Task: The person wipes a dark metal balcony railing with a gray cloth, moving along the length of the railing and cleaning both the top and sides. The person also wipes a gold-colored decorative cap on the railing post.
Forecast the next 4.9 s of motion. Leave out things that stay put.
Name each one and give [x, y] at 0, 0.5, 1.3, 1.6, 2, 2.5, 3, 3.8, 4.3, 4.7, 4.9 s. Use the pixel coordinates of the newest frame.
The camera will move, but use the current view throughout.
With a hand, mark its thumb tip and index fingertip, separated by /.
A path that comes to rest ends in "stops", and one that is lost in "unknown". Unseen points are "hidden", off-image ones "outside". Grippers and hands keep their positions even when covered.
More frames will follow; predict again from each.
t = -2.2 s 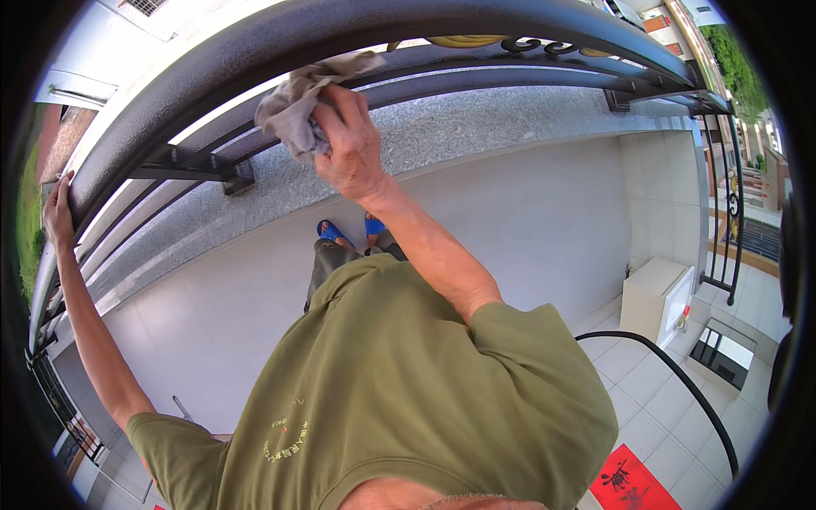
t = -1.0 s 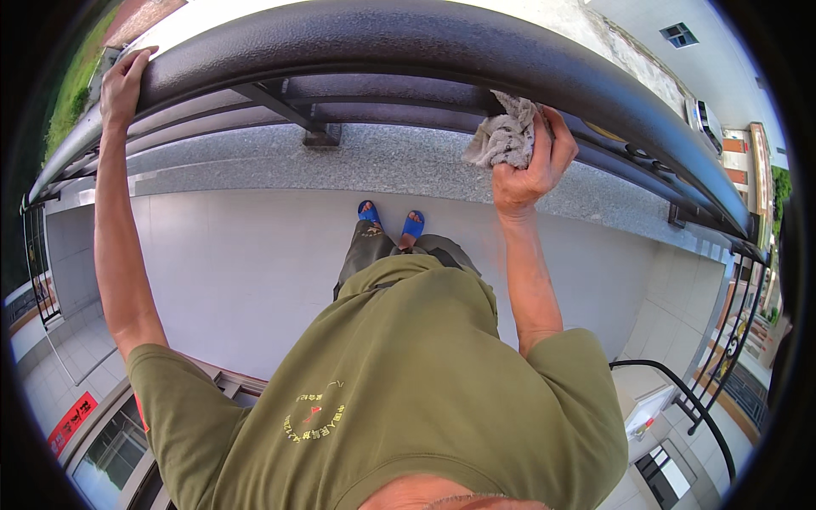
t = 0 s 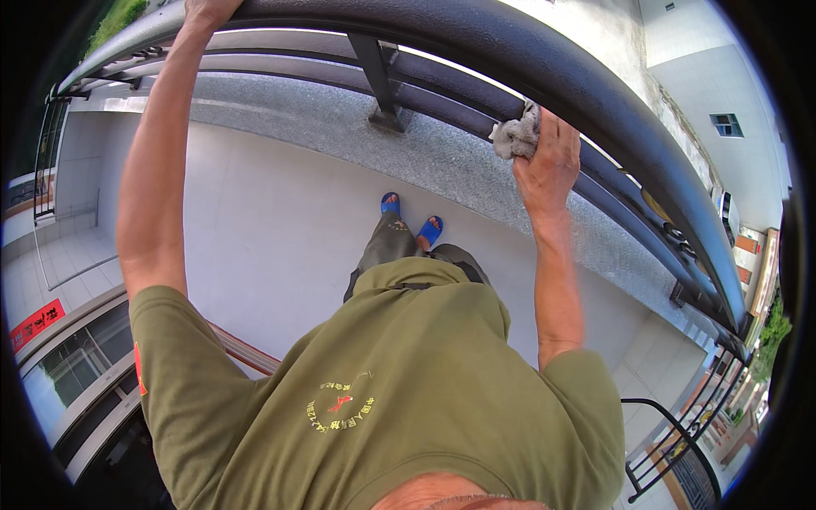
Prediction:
gray cloth: [515, 135] [454, 110] [422, 118] [416, 135] [575, 154] [417, 106] [663, 163] [566, 66] [571, 73] [577, 75] [528, 51]
right hand: [529, 140]/[535, 105] [489, 118]/[485, 71] [458, 112]/[460, 100] [453, 122]/[449, 100] [630, 174]/[623, 132] [478, 92]/[468, 67] [650, 170]/[669, 148] [591, 54]/[585, 31] [591, 69]/[577, 32] [583, 62]/[584, 34] [536, 23]/outside

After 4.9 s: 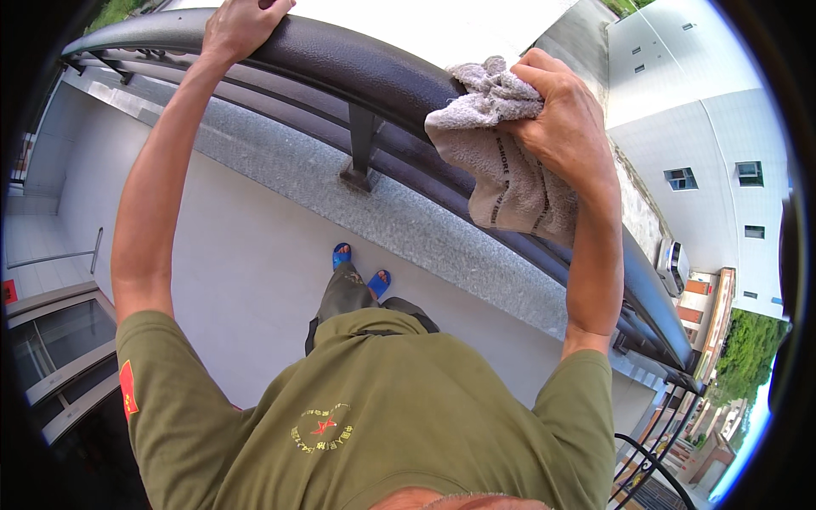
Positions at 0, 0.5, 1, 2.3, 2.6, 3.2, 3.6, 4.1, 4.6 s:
gray cloth: [497, 140] [492, 134] [502, 136] [660, 293] [508, 158] [428, 109] [226, 36] [133, 47] [255, 45]
left hand: [276, 3]/[274, 4] [272, 4]/[276, 3] [273, 3]/[274, 3] [257, 2]/[262, 2] outside [227, 31]/[219, 7] [266, 269]/[268, 260] [204, 290]/[204, 286] [221, 239]/[222, 231]
right hand: [509, 116]/[511, 86] [518, 114]/[520, 89] [527, 135]/[523, 107] [670, 273]/[679, 281] [504, 182]/[516, 143] [444, 145]/[426, 61] [226, 55]/[227, 1] [122, 45]/[140, 17] [280, 80]/[262, 23]

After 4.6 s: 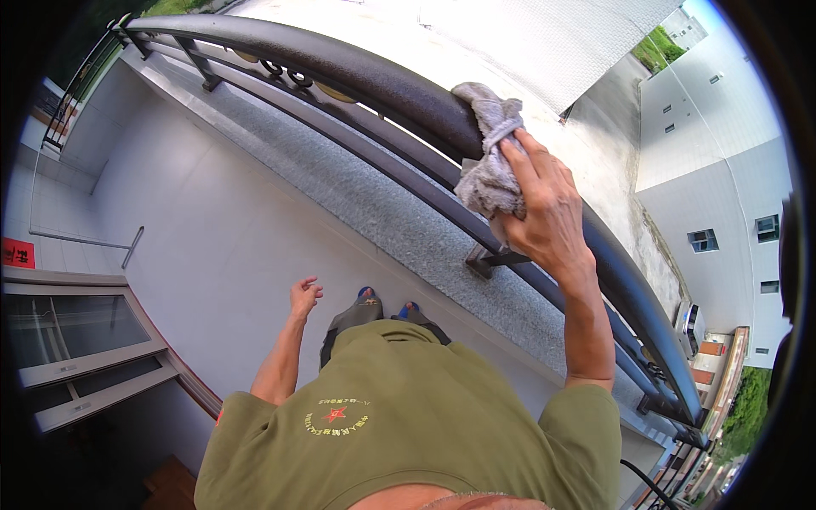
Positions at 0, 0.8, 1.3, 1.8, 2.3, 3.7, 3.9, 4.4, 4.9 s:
gray cloth: [491, 156] [424, 102] [547, 181] [549, 180] [550, 181] [549, 179] [544, 171] [512, 133] [503, 126]
left hand: [316, 285]/[315, 276] [371, 27]/[386, 19] [394, 48]/[412, 39] [378, 45]/[400, 39] [380, 44]/[402, 38] [384, 47]/[404, 41] [382, 48]/[403, 42] [389, 48]/[408, 40] [389, 49]/[408, 41]
right hand: [505, 201]/[510, 141] [433, 105]/[456, 94] [543, 178]/[554, 162] [548, 176]/[553, 165] [545, 168]/[553, 162] [550, 164]/[559, 156] [541, 158]/[552, 152] [496, 132]/[520, 116] [490, 131]/[512, 107]

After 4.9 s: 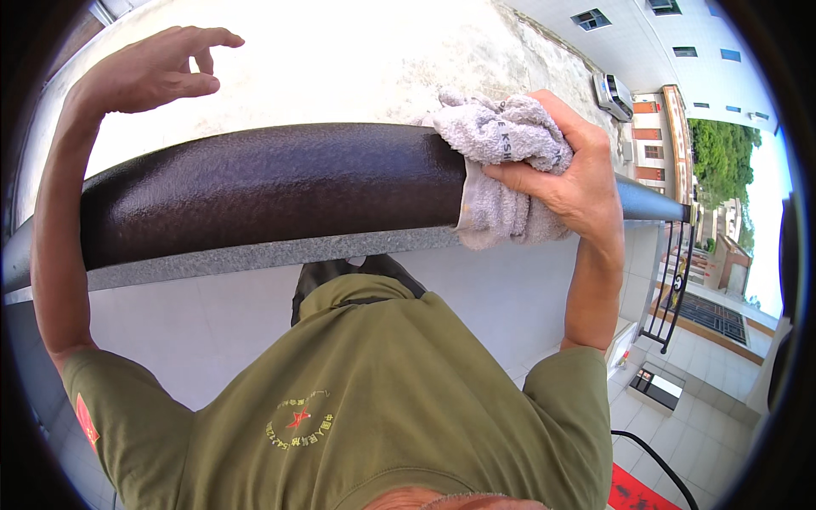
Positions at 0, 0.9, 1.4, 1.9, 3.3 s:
gray cloth: [505, 159] [486, 161] [507, 167] [525, 175] [455, 177]
right hand: [488, 172]/[501, 118] [481, 174]/[490, 113] [494, 180]/[504, 121] [532, 207]/[534, 180] [489, 186]/[495, 172]

